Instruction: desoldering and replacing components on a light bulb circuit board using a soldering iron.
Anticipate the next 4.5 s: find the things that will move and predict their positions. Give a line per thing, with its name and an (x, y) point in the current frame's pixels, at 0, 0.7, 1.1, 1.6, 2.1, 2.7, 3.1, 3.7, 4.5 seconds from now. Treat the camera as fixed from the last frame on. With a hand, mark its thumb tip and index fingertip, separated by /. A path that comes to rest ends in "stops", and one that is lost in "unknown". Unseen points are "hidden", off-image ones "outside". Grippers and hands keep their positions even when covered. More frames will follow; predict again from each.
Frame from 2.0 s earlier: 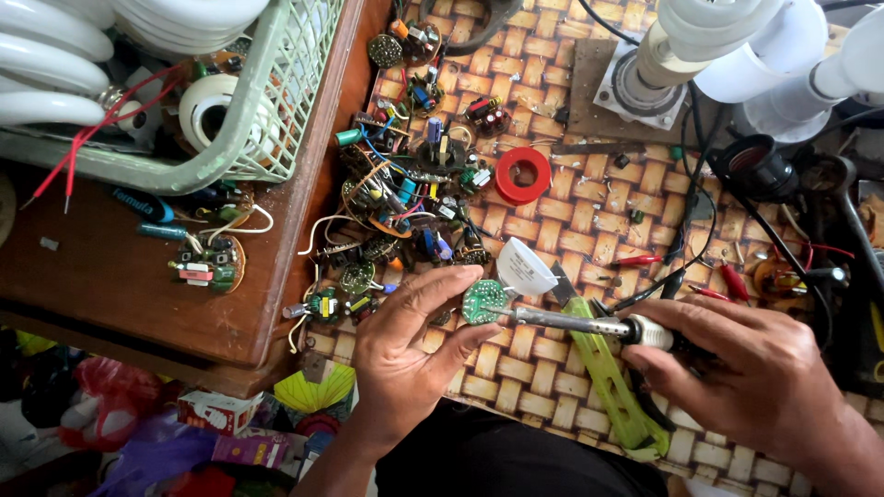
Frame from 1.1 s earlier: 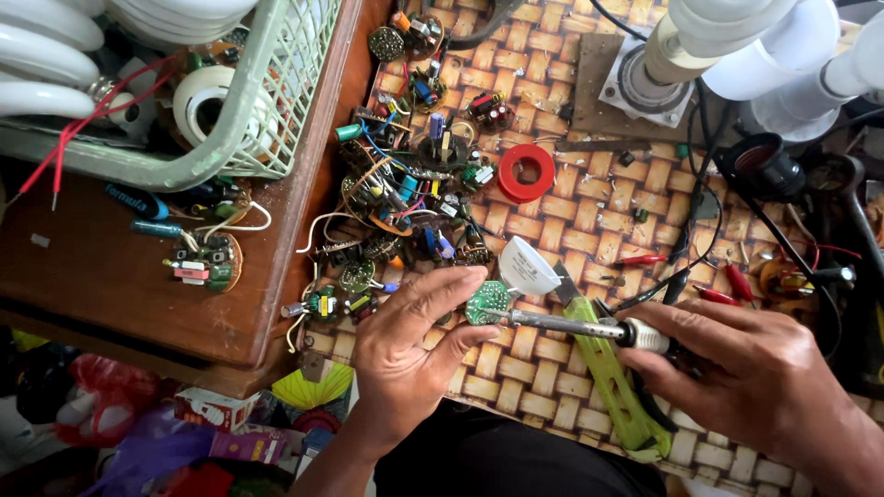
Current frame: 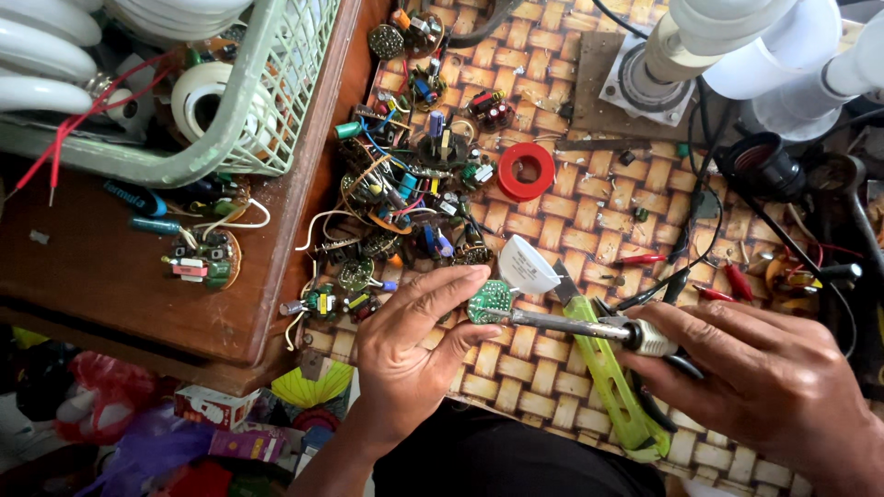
round green circuit board: (490, 302) (485, 303) (476, 304) (470, 306) (472, 305) (467, 301) (462, 295) (464, 298) (473, 296)
soldering iron: (635, 335) (641, 330) (648, 326) (645, 325) (652, 324) (644, 328) (647, 324) (645, 324) (638, 323)
left hand: (489, 320)/(482, 276) (495, 329)/(477, 277) (492, 332)/(465, 278) (494, 336)/(460, 289) (488, 336)/(461, 281) (473, 326)/(462, 273) (461, 324)/(459, 263) (481, 313)/(453, 278) (489, 308)/(466, 273)
right hand: (627, 364)/(646, 313) (634, 356)/(656, 313) (642, 350)/(665, 314) (641, 347)/(663, 314) (645, 345)/(670, 312) (641, 346)/(660, 314) (644, 344)/(662, 312) (638, 340)/(659, 311) (633, 341)/(652, 308)

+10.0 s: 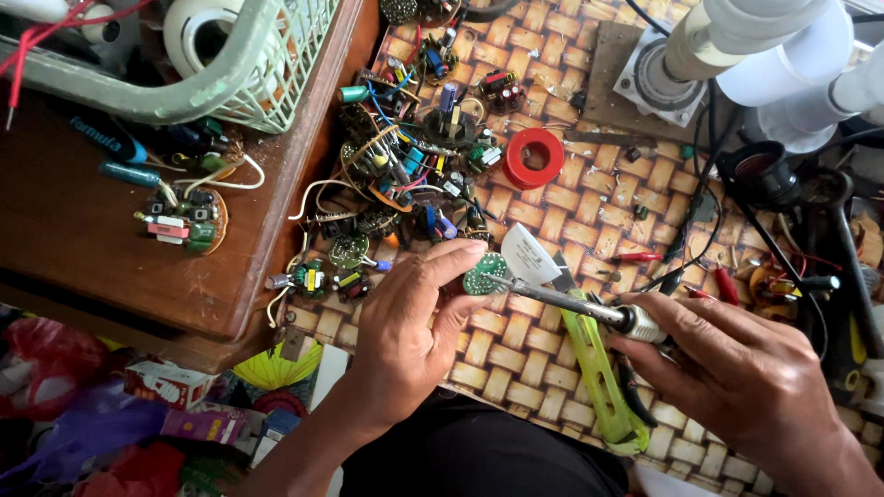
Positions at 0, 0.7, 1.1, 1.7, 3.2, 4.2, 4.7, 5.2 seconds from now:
round green circuit board: (485, 275) (487, 274) (487, 274) (485, 283) (484, 283) (479, 285) (469, 288) (468, 299)
soldering iron: (626, 319) (630, 319) (628, 319) (648, 313) (625, 325) (652, 312) (643, 317) (646, 320)
left hand: (476, 294)/(479, 253) (476, 294)/(479, 253) (482, 295)/(480, 254) (497, 306)/(480, 256) (492, 305)/(481, 259) (489, 305)/(474, 257) (483, 302)/(472, 272) (487, 307)/(474, 276)
right hand: (620, 348)/(639, 305) (616, 345)/(643, 304) (618, 349)/(646, 304) (636, 335)/(664, 300) (618, 355)/(645, 307) (638, 339)/(666, 304) (634, 340)/(655, 305) (638, 343)/(661, 309)

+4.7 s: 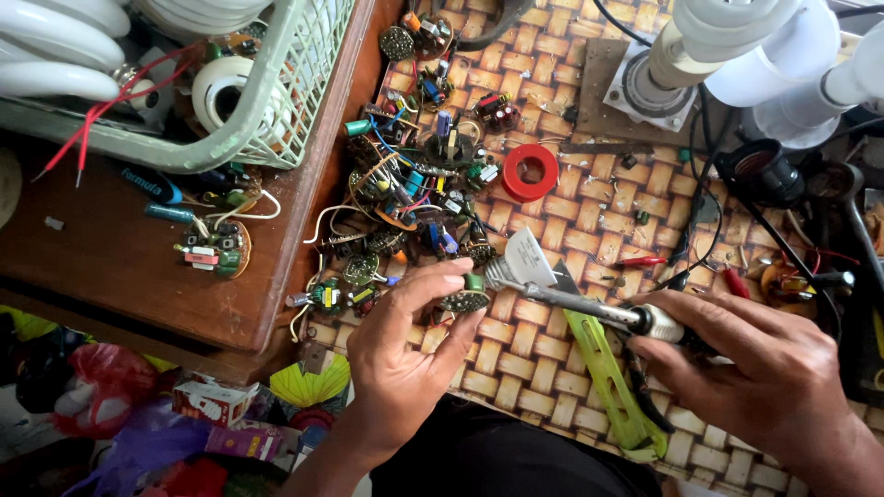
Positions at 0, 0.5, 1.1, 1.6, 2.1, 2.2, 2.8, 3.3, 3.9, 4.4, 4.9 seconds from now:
round green circuit board: (466, 298) (465, 309) (472, 305) (472, 304) (473, 303) (474, 302) (474, 302) (472, 301) (482, 308) (486, 301) (484, 288)
left hand: (480, 312)/(466, 284) (484, 316)/(467, 287) (489, 319)/(471, 277) (488, 318)/(470, 277) (488, 318)/(473, 278) (486, 318)/(475, 274) (485, 320)/(475, 274) (484, 319)/(476, 276) (493, 326)/(482, 278) (500, 321)/(489, 272) (501, 308)/(479, 260)
right hand: (636, 343)/(653, 307) (640, 346)/(661, 311) (627, 347)/(643, 305) (627, 347)/(643, 305) (627, 347)/(640, 306) (628, 349)/(642, 302) (624, 351)/(642, 303) (622, 349)/(645, 303) (634, 345)/(662, 305) (639, 345)/(664, 308) (649, 335)/(675, 303)

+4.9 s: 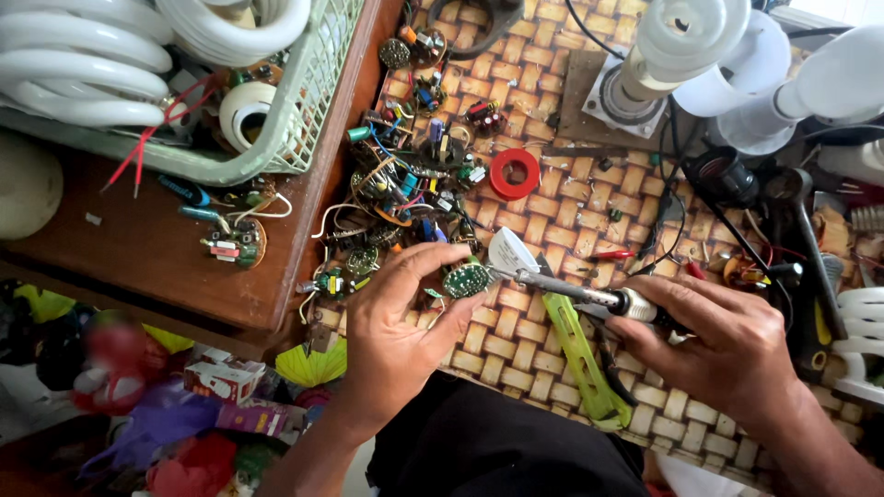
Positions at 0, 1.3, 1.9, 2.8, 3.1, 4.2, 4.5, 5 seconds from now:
left hand: (482, 296)/(462, 255) (486, 293)/(471, 248) (488, 292)/(473, 242) (491, 297)/(479, 246) (490, 295)/(480, 247) (477, 291)/(468, 238) stops
right hand: (614, 320)/(637, 293) (606, 317)/(627, 282) (603, 312)/(629, 283) (615, 317)/(634, 280) (612, 315)/(636, 279) (620, 310)/(630, 278) stops

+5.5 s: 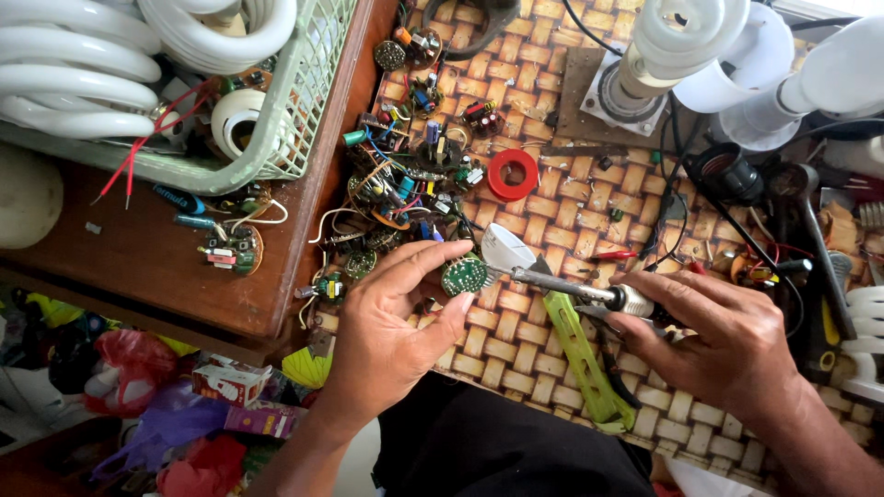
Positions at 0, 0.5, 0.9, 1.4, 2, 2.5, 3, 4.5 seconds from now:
soldering iron: (617, 298) (617, 298) (616, 298) (616, 298) (614, 296) (611, 296) (612, 294) (631, 282)
right hand: (616, 314)/(628, 281) (615, 313)/(628, 279) (615, 315)/(627, 283) (614, 313)/(627, 282) (610, 313)/(624, 279) (609, 315)/(624, 280) (610, 315)/(624, 280) (638, 299)/(644, 270)

